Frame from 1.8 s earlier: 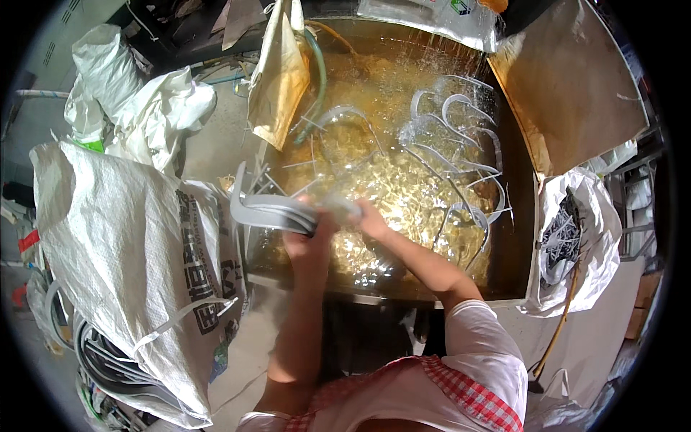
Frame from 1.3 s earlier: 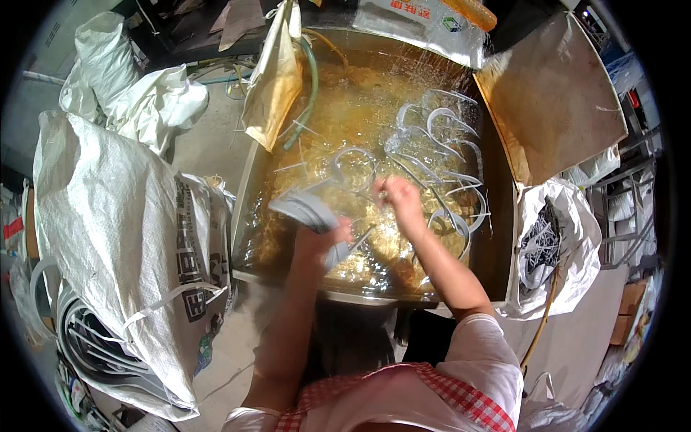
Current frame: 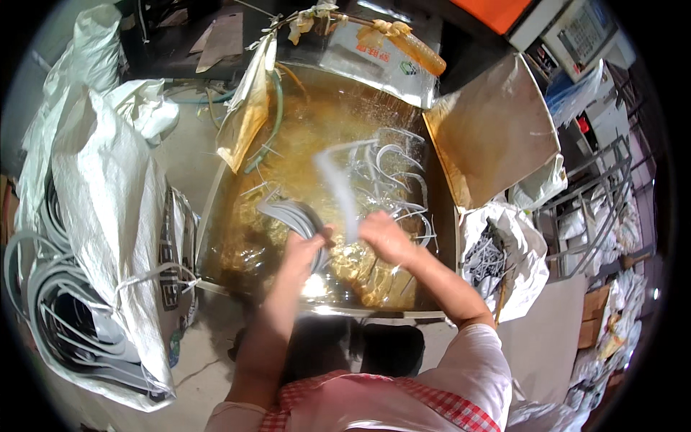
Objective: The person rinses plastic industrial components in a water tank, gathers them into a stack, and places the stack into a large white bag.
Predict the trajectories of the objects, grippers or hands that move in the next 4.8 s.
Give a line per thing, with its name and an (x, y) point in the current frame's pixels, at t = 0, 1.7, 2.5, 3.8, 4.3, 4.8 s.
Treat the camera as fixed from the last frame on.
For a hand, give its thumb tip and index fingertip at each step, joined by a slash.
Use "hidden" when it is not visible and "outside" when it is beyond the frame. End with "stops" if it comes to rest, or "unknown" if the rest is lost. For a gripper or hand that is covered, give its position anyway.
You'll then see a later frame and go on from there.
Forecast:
stack of grey U-shaped plastic handles: (294, 219) (373, 204) (331, 174) (323, 191) (360, 199) (356, 200)
thin grey plastic offcuts: hidden hidden (372, 264) (470, 252) hidden hidden
left hand: (326, 233)/(324, 226) (361, 244)/(323, 204) (323, 233)/(312, 217) (323, 248)/(316, 237) (333, 243)/(323, 224) (323, 241)/(316, 229)
right hand: (361, 237)/(354, 236) (386, 217)/(384, 209) (427, 221)/(377, 214) (483, 254)/(483, 251) (408, 253)/(422, 217) (368, 259)/(372, 249)

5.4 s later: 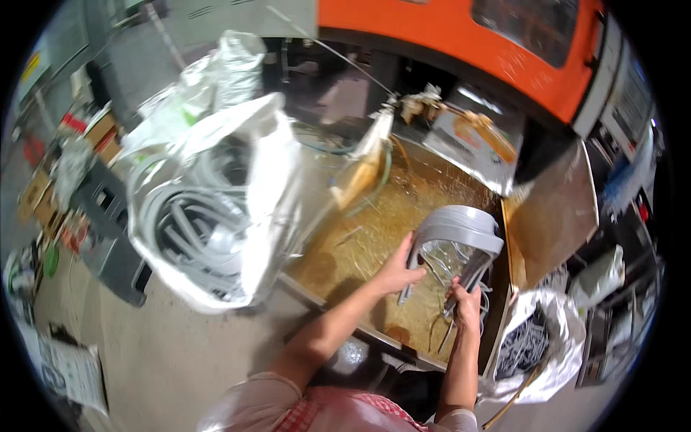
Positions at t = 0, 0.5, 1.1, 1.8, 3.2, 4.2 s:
stack of grey U-shaped plastic handles: (456, 232) (378, 145) (266, 120) (252, 139) (204, 97) (240, 247)
large white woven sack of handles: (221, 205) (221, 205) (221, 205) (221, 205) (221, 205) (230, 223)
left hand: (425, 273)/(414, 232) (278, 242)/(245, 162) (170, 198)/(144, 176) (176, 206)/(150, 170) (162, 151)/(157, 137) (208, 213)/(230, 184)
right hand: (454, 283)/(456, 279) (393, 228)/(396, 217) (292, 201)/(295, 197) (274, 212)/(281, 198) (199, 216)/(238, 172) (261, 269)/(268, 252)

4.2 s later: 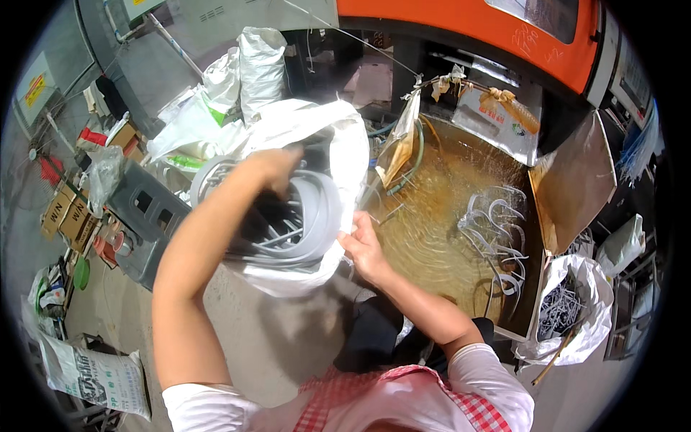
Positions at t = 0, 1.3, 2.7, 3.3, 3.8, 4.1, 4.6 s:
stack of grey U-shaped plastic handles: (308, 221) (261, 212) hidden hidden hidden hidden hidden
large white woven sack of handles: (292, 200) (294, 199) (302, 216) (297, 233) (316, 251) (317, 257) (290, 212)
grey U-shaped plastic handle: hidden hidden hidden hidden (175, 126) (141, 137) hidden
left hand: (277, 189)/(296, 160) (256, 161)/(269, 154) (212, 163)/(202, 152) (194, 191)/(197, 197) (160, 142)/(160, 136) (131, 142)/(137, 146) (213, 192)/(214, 194)
right hand: (338, 237)/(342, 221) (450, 279)/(450, 277) (375, 255)/(375, 261) (368, 274)/(367, 272) (361, 288)/(355, 288) (366, 273)/(367, 273) (350, 226)/(348, 233)

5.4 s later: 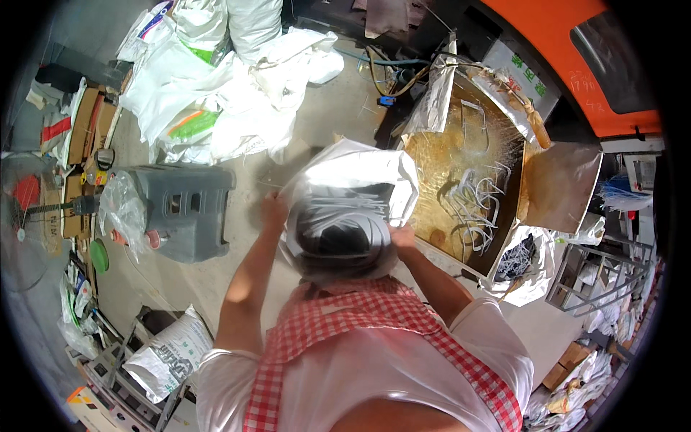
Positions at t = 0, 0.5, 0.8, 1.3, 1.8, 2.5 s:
large white woven sack of handles: (348, 211) (342, 195) (333, 189) (343, 195) (335, 194) (340, 199)
left hand: (283, 197)/(279, 197) (268, 182)/(279, 181) (268, 178)/(277, 181) (294, 184)/(274, 170) (341, 213)/(358, 198) (336, 194)/(349, 182)
right hand: (387, 223)/(394, 223) (389, 208)/(384, 201) (381, 210)/(377, 211) (383, 200)/(384, 208) (382, 210)/(385, 209) (385, 260)/(387, 250)

